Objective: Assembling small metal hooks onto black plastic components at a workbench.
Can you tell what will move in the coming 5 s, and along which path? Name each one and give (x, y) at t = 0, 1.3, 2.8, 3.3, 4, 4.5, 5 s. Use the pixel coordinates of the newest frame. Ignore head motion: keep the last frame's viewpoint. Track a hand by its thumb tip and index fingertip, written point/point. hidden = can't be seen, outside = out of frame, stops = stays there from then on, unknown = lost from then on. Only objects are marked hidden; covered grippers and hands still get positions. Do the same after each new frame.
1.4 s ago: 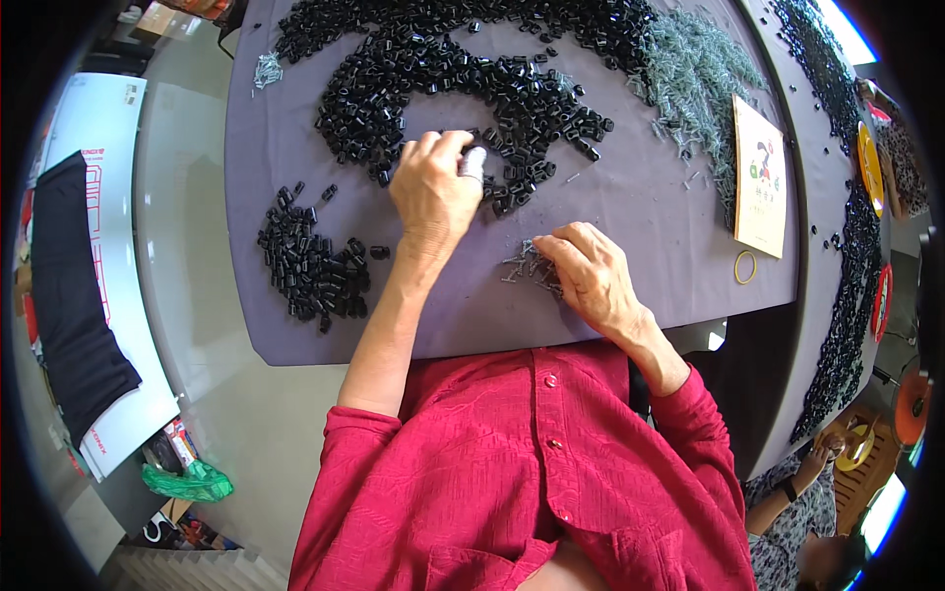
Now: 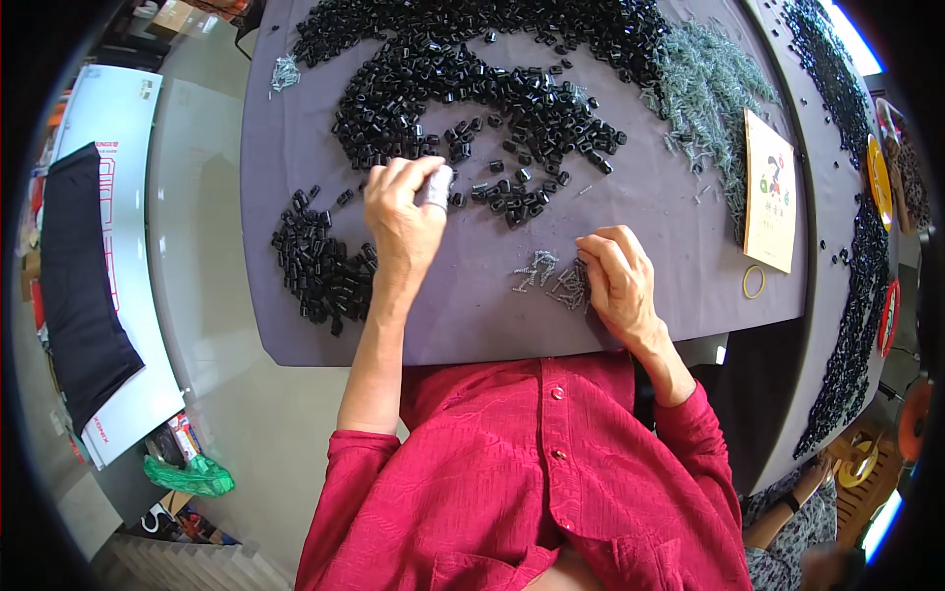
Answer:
left hand: (438, 173)/(439, 161) (551, 139)/(557, 116) (535, 137)/(540, 137) (525, 151)/(525, 140) (518, 237)/(528, 221) (511, 240)/(522, 224) (508, 241)/(517, 227)
right hand: (587, 255)/(585, 243) (583, 252)/(585, 242) (590, 246)/(587, 236) (594, 244)/(589, 235) (553, 246)/(545, 232) (540, 246)/(538, 227) (535, 248)/(531, 228)

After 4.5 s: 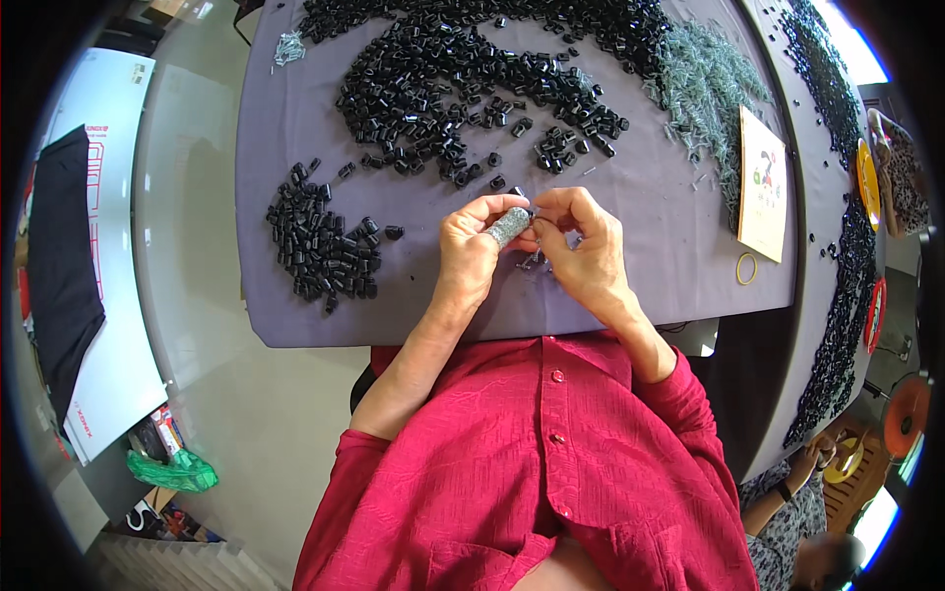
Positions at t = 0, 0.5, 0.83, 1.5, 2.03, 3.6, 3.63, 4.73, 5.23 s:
black plastic cap: (515, 192) (515, 192) (515, 192) (515, 192) (524, 198) (505, 209) (505, 209) hidden hidden
small black plastic insert: (530, 211) (523, 217) (521, 219) (520, 217) (494, 203) hidden hidden hidden hidden
thin metal hook pin: (536, 214) (530, 217) (528, 220) (513, 210) (503, 202) hidden hidden hidden hidden
left hand: (512, 219)/(525, 202) (510, 219)/(519, 205) (508, 221)/(517, 208) (515, 221)/(521, 209) (484, 208)/(488, 196) (497, 217)/(508, 194) (496, 216)/(507, 194) (487, 231)/(493, 231) (502, 224)/(503, 219)
right hand: (543, 223)/(543, 204) (538, 225)/(535, 204) (540, 225)/(537, 201) (537, 218)/(533, 196) (532, 203)/(520, 181) (519, 215)/(512, 201) (519, 215)/(510, 201) (512, 232)/(506, 226) (540, 211)/(526, 190)

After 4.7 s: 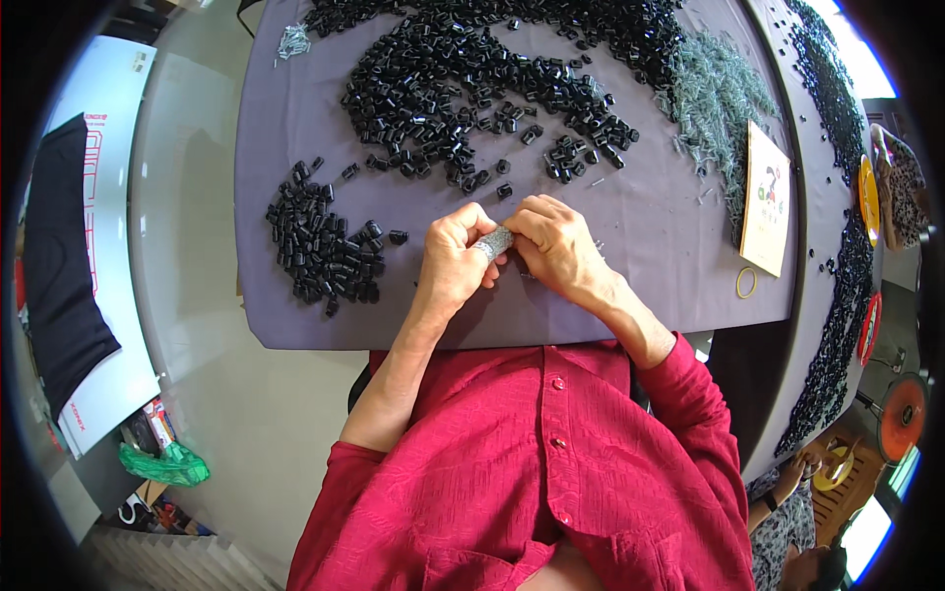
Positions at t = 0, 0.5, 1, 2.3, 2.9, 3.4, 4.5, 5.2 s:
small black plastic insert: hidden hidden hidden hidden hidden hidden (509, 180) (517, 204)
thin metal hook pin: (596, 182) (596, 184) (596, 185) hidden hidden hidden hidden (522, 210)
left hand: (492, 237)/(498, 238) (508, 231)/(509, 226) (434, 230)/(430, 222) (516, 171)/(516, 157) (504, 170)/(530, 157) (487, 120)/(496, 108) (499, 181)/(503, 169) (492, 199)/(505, 188)
right hand: (517, 240)/(513, 234) (548, 220)/(535, 198) (605, 190)/(603, 182) (605, 216)/(601, 197) (605, 216)/(601, 198) (605, 215)/(600, 195) (590, 212)/(586, 203) (527, 214)/(526, 202)

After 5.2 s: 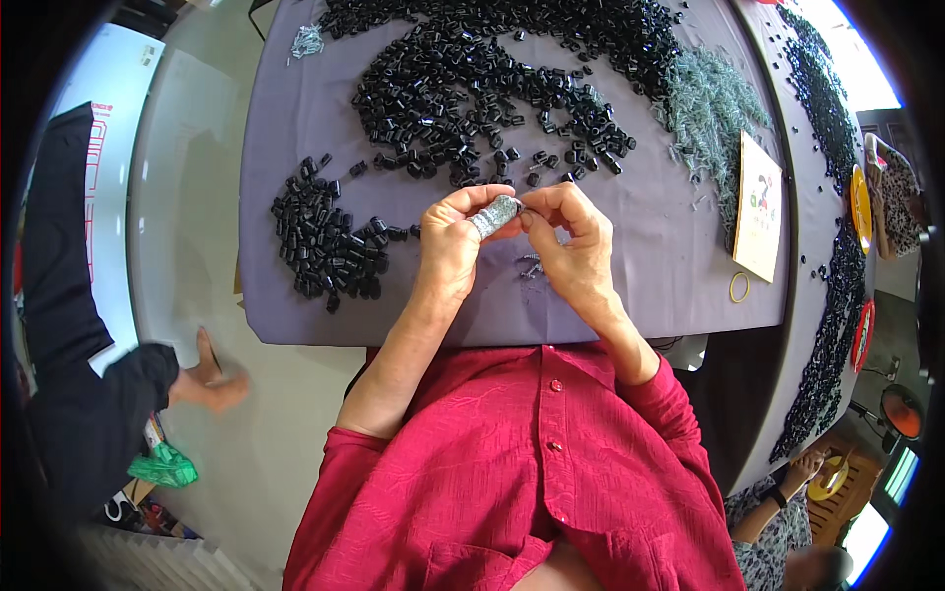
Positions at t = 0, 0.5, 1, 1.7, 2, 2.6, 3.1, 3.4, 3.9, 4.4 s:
black plastic cap: (533, 179) (533, 179) (533, 179) (534, 192) (551, 199) (550, 206) (533, 211) (525, 215) (525, 211) hidden
left hand: (495, 201)/(507, 191) (503, 211)/(505, 197) (502, 214)/(508, 206) (487, 205)/(497, 195) (504, 206)/(515, 198) (521, 212)/(529, 202) (510, 217)/(523, 199) (505, 219)/(517, 202) (504, 214)/(516, 195) (523, 216)/(527, 207)
right hand: (528, 215)/(527, 204) (528, 221)/(529, 208) (526, 227)/(530, 217) (544, 194)/(535, 181) (550, 202)/(544, 188) (548, 210)/(548, 197) (534, 217)/(534, 207) (527, 220)/(526, 212) (527, 217)/(526, 210) (546, 225)/(537, 213)

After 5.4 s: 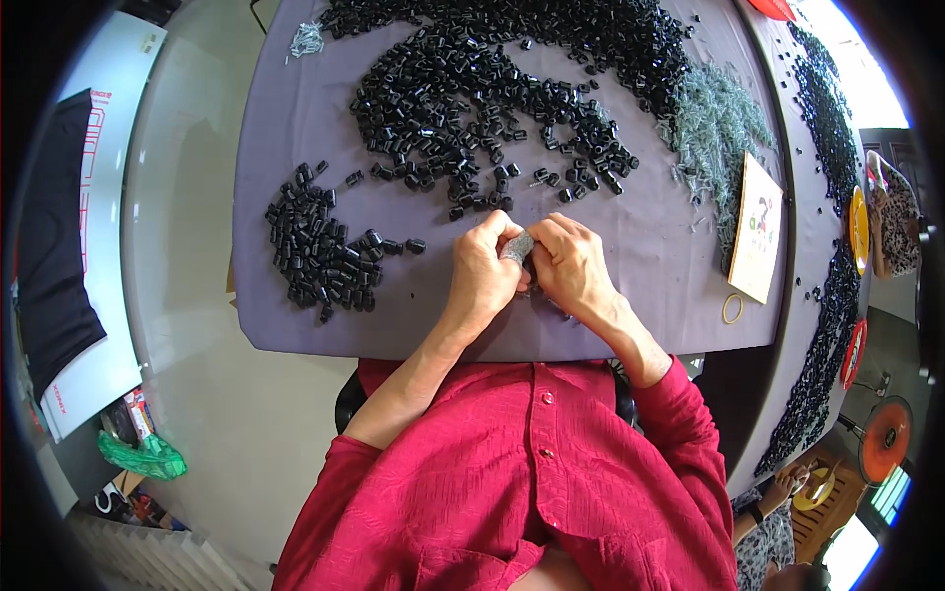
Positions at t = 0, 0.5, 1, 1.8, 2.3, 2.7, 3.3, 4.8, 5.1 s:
thin metal hook pin: (536, 183) (532, 183) hidden hidden (546, 228) (547, 232) (538, 227) hidden hidden
left hand: (521, 236)/(522, 238) (516, 240)/(516, 231) (487, 164)/(487, 158) (512, 158)/(519, 152) (520, 218)/(533, 207) (523, 225)/(535, 213) (518, 221)/(525, 214) (515, 219)/(524, 209) (518, 223)/(530, 213)
right hand: (536, 245)/(536, 239) (551, 203)/(537, 186) (546, 196)/(544, 189) (580, 213)/(581, 206) (551, 234)/(556, 219) (552, 237)/(558, 217) (547, 230)/(545, 220) (539, 219)/(536, 208) (537, 219)/(531, 206)

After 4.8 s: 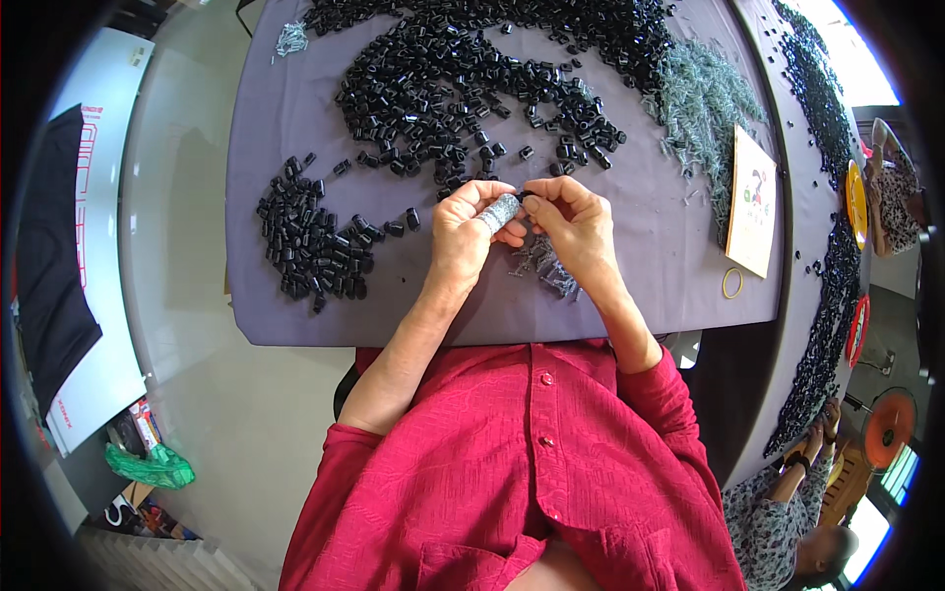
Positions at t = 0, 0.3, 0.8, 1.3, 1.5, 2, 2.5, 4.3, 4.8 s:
left hand: (504, 202)/(513, 191) (507, 205)/(519, 195) (532, 205)/(528, 204) (529, 211)/(527, 214) (520, 214)/(525, 215) (500, 209)/(501, 205) (408, 231)/(400, 236) (500, 218)/(507, 215) (511, 224)/(513, 214)
right hand: (528, 200)/(525, 189) (526, 200)/(519, 187) (542, 213)/(531, 191) (543, 215)/(538, 211) (539, 213)/(540, 211) (555, 221)/(547, 206) (523, 270)/(528, 267) (526, 235)/(518, 217) (534, 226)/(530, 209)

